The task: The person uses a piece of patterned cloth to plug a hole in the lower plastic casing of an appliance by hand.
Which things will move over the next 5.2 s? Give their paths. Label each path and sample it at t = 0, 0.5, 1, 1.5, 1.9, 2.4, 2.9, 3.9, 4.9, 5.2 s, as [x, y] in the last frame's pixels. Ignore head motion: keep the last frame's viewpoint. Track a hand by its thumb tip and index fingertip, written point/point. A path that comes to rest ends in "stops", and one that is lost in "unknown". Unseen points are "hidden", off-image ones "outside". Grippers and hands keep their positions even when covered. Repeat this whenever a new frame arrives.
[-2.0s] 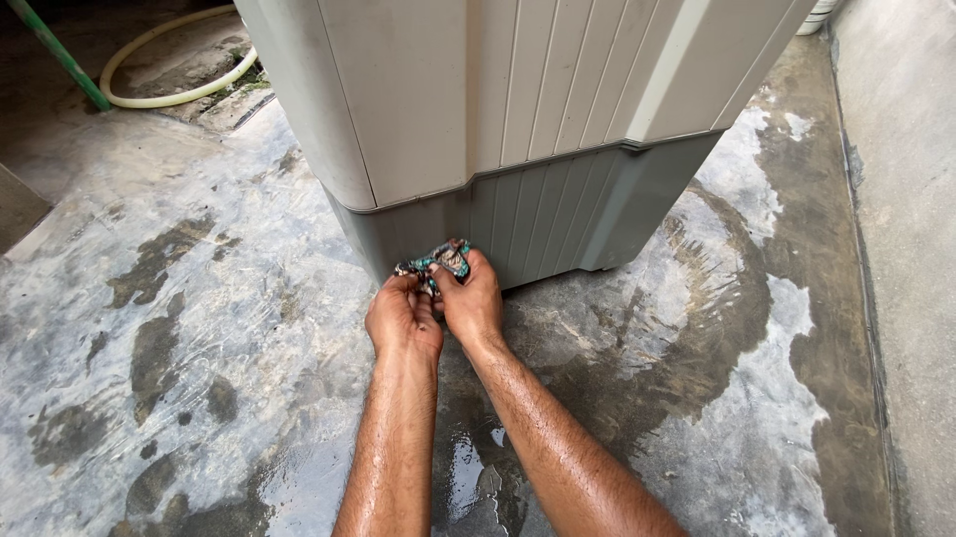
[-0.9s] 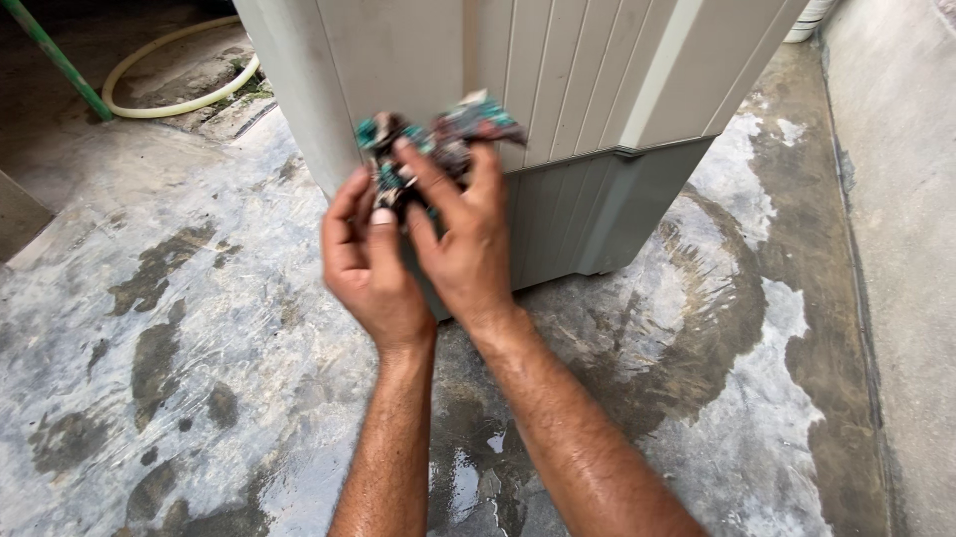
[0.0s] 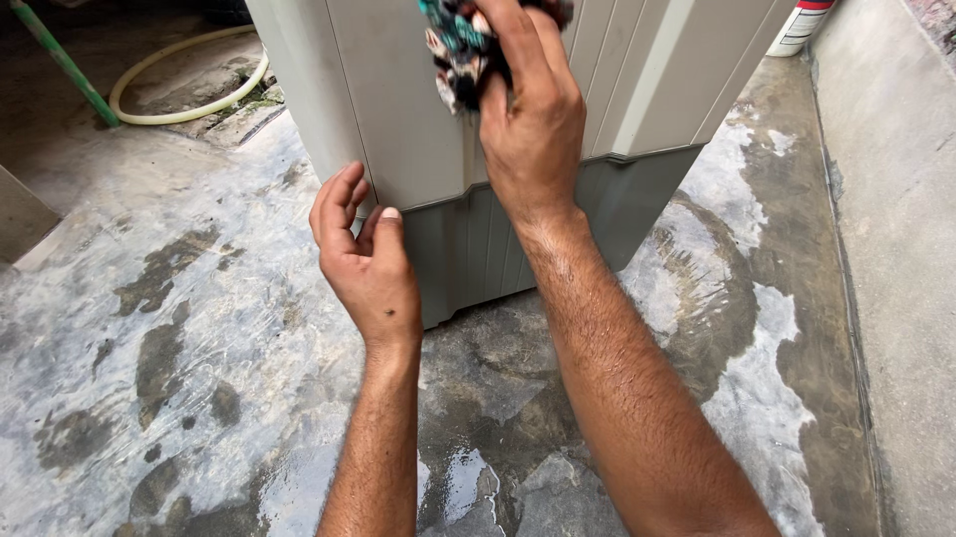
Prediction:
teal patterned cloth: [475, 42] [464, 179] [463, 76] [480, 189] [556, 126] [499, 181] [587, 135] [582, 156] [674, 58] [700, 93]
left hand: [387, 216]/[357, 168] [421, 229]/[382, 172] [422, 234]/[393, 181] [421, 236]/[397, 185] [420, 238]/[405, 191] [426, 237]/[416, 200] [429, 239]/[424, 202] [440, 234]/[429, 198] [519, 194]/[410, 143] [493, 179]/[384, 136]
right hand: [496, 76]/[487, 10] [472, 208]/[455, 181] [481, 116]/[452, 78] [489, 213]/[465, 192] [557, 155]/[545, 121] [506, 214]/[500, 175] [573, 158]/[590, 123] [588, 183]/[582, 142] [645, 107]/[681, 43] [689, 114]/[701, 91]

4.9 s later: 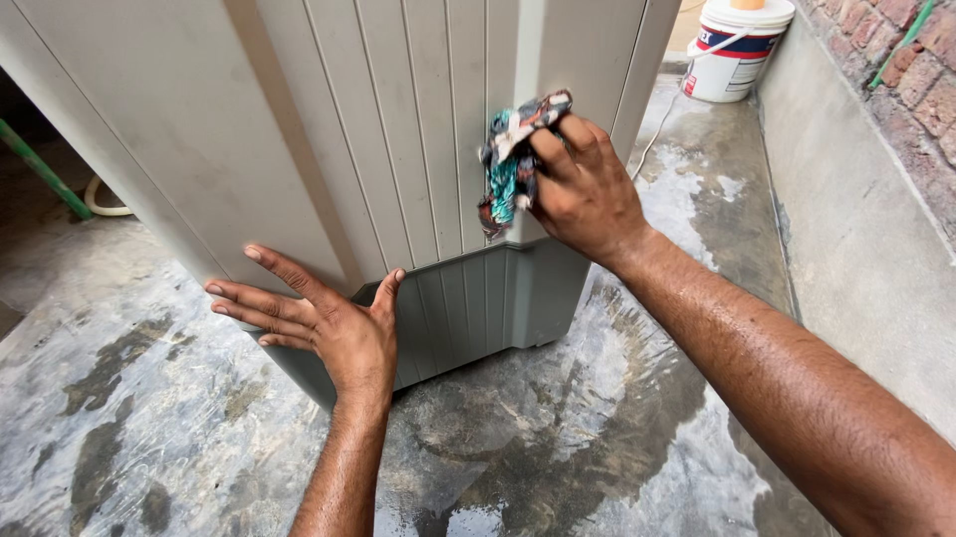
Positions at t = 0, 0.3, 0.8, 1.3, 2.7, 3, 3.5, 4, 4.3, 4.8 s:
teal patterned cloth: [517, 155] [558, 180] [515, 198] [564, 33] [530, 97] [503, 175] outside [469, 151] [506, 152] [542, 72]
left hand: [400, 282]/[256, 255] [378, 266]/[235, 249] [318, 248]/[168, 217] [406, 243]/[320, 223] [497, 211]/[397, 176] [484, 224]/[400, 176] [453, 219]/[394, 171] [476, 198]/[427, 141] [470, 185]/[477, 174] [493, 143]/[491, 54]
right hand: [501, 199]/[518, 143] [553, 199]/[555, 180] [535, 219]/[529, 208] [569, 73]/[570, 51] [546, 126]/[540, 105] [531, 189]/[514, 175] [545, 30]/outside [492, 183]/[476, 150] [540, 171]/[517, 168] [570, 93]/[555, 74]

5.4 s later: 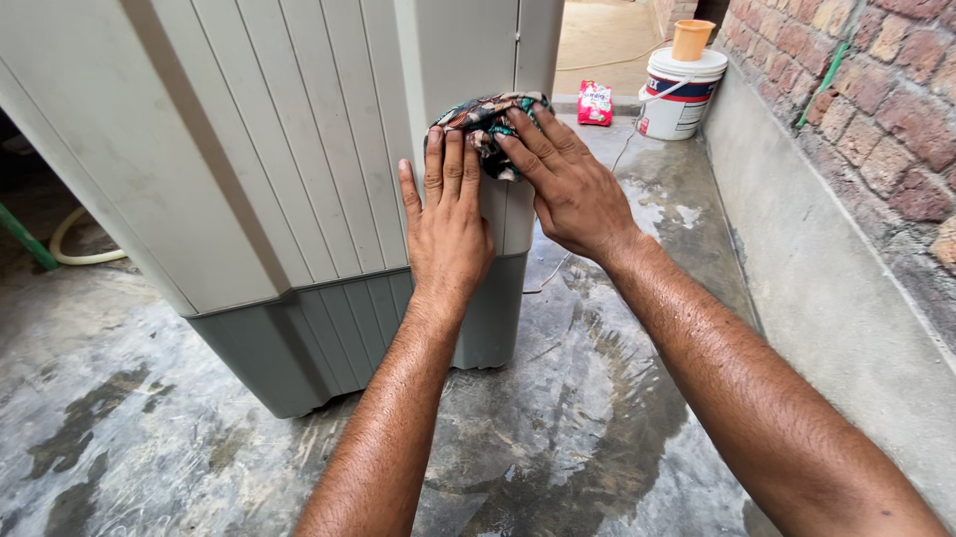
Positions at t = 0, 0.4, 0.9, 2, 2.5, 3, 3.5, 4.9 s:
teal patterned cloth: [490, 130] [478, 97] [497, 240] [476, 156] [475, 237] [479, 267] [478, 241] [504, 353]
left hand: [462, 213]/[465, 137] [451, 165]/[463, 89] [483, 288]/[481, 242] [449, 218]/[434, 146] [458, 289]/[442, 236] [478, 284]/[456, 240] [476, 280]/[459, 238] [501, 367]/[492, 355]
right hand: [545, 182]/[501, 133] [523, 130]/[491, 78] [536, 262]/[504, 232] [493, 202]/[496, 128] [515, 236]/[506, 223] [496, 262]/[481, 244] [498, 263]/[474, 236] [510, 352]/[513, 342]

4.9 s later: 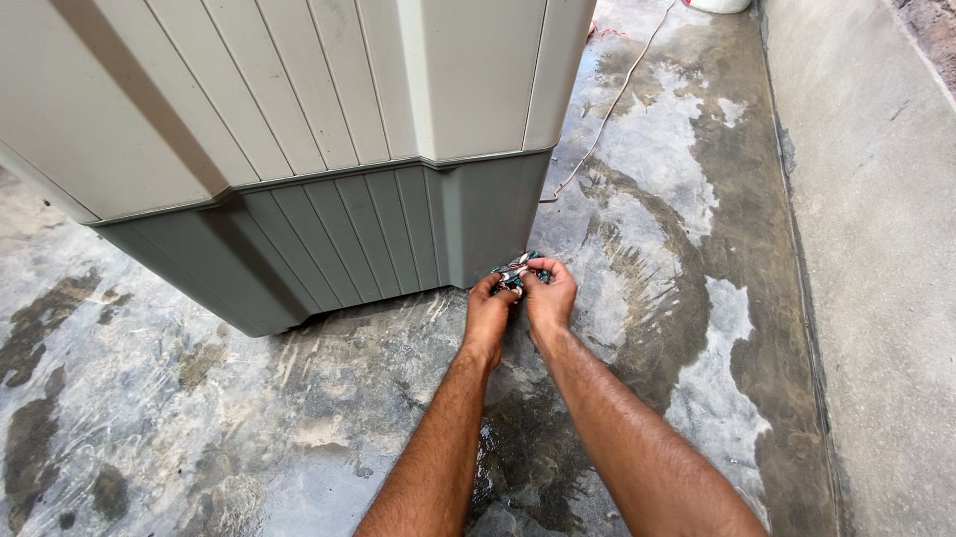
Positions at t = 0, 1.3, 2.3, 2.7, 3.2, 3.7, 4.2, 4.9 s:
teal patterned cloth: [515, 274] [529, 258] [586, 73] [546, 81] outside outside outside outside
left hand: [511, 291]/[501, 275] [516, 253]/[524, 246] [450, 11]/outside [450, 3]/outside outside outside outside outside
right hand: [522, 273]/[527, 261] [520, 267]/[526, 241] [611, 41]/[635, 1] [497, 118]/[580, 69] [519, 9]/outside outside outside outside

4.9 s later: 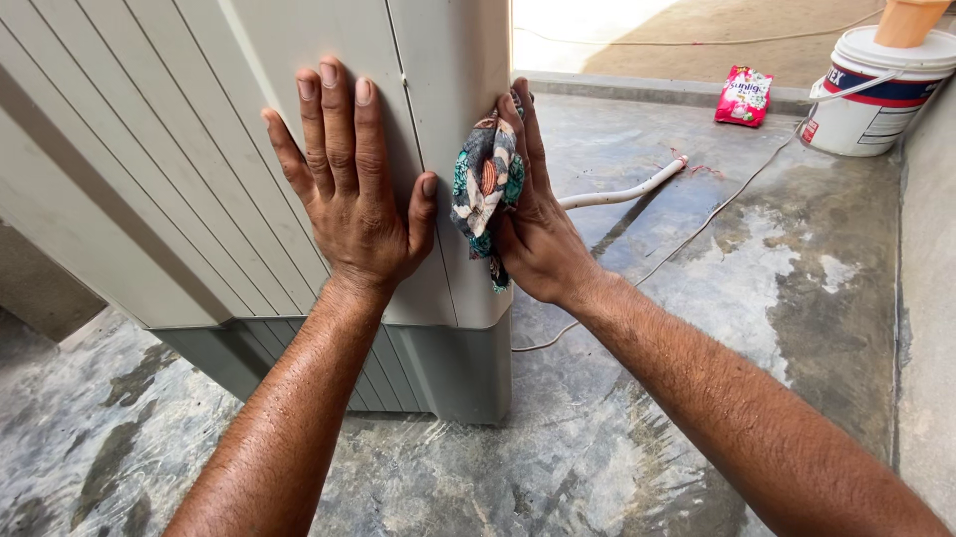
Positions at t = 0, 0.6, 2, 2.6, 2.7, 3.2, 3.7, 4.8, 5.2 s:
teal patterned cloth: [487, 182] [486, 132] [489, 374] [484, 341] [476, 339] [492, 378] [486, 370] [503, 395] [466, 422]
left hand: [430, 170]/[364, 90] [424, 170]/[358, 93] [466, 288]/[407, 248] [445, 373]/[412, 349] [440, 372]/[408, 350] [424, 387]/[411, 365] [420, 412]/[423, 396] [437, 422]/[443, 419] [452, 427]/[453, 436]
right hand: [476, 197]/[509, 117] [483, 154]/[514, 85] [488, 390]/[505, 349] [479, 358]/[511, 308] [471, 350]/[509, 302] [489, 379]/[505, 357] [494, 371]/[500, 342] [520, 382]/[512, 383] [471, 426]/[459, 421]

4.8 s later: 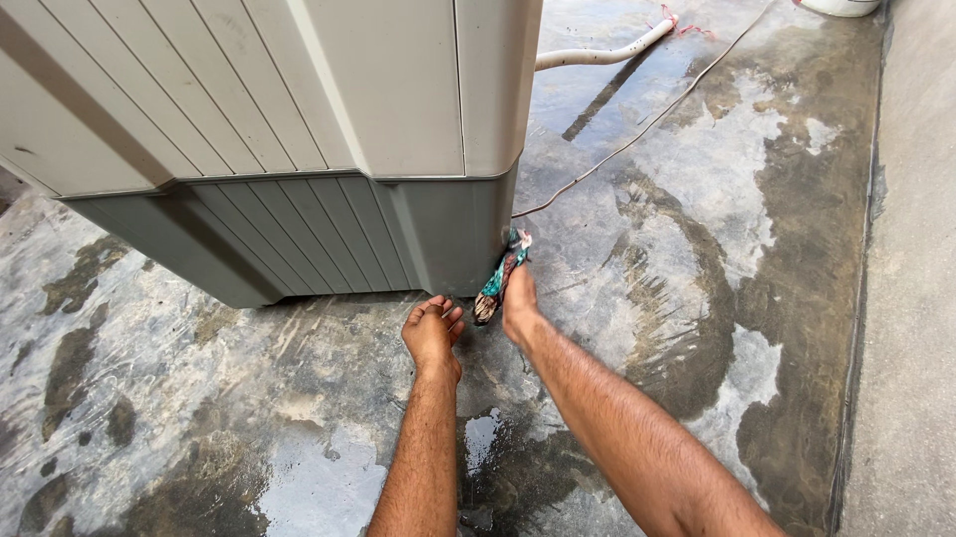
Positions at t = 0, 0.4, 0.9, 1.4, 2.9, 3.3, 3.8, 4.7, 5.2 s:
teal patterned cloth: [502, 274] [465, 304] [435, 300] [483, 288] [459, 119] [462, 125] outside [483, 0] outside
left hand: [436, 303]/[442, 300] [450, 309]/[452, 318] [409, 290]/[404, 291] [458, 282]/[447, 284] [434, 131]/[411, 102] [448, 119]/[406, 110] outside [452, 38]/outside outside
right hand: [522, 258]/[510, 262] [470, 307]/[455, 305] [456, 305]/[445, 310] [503, 276]/[504, 275] [468, 132]/[501, 94] [485, 121]/[516, 104] outside [482, 42]/outside outside

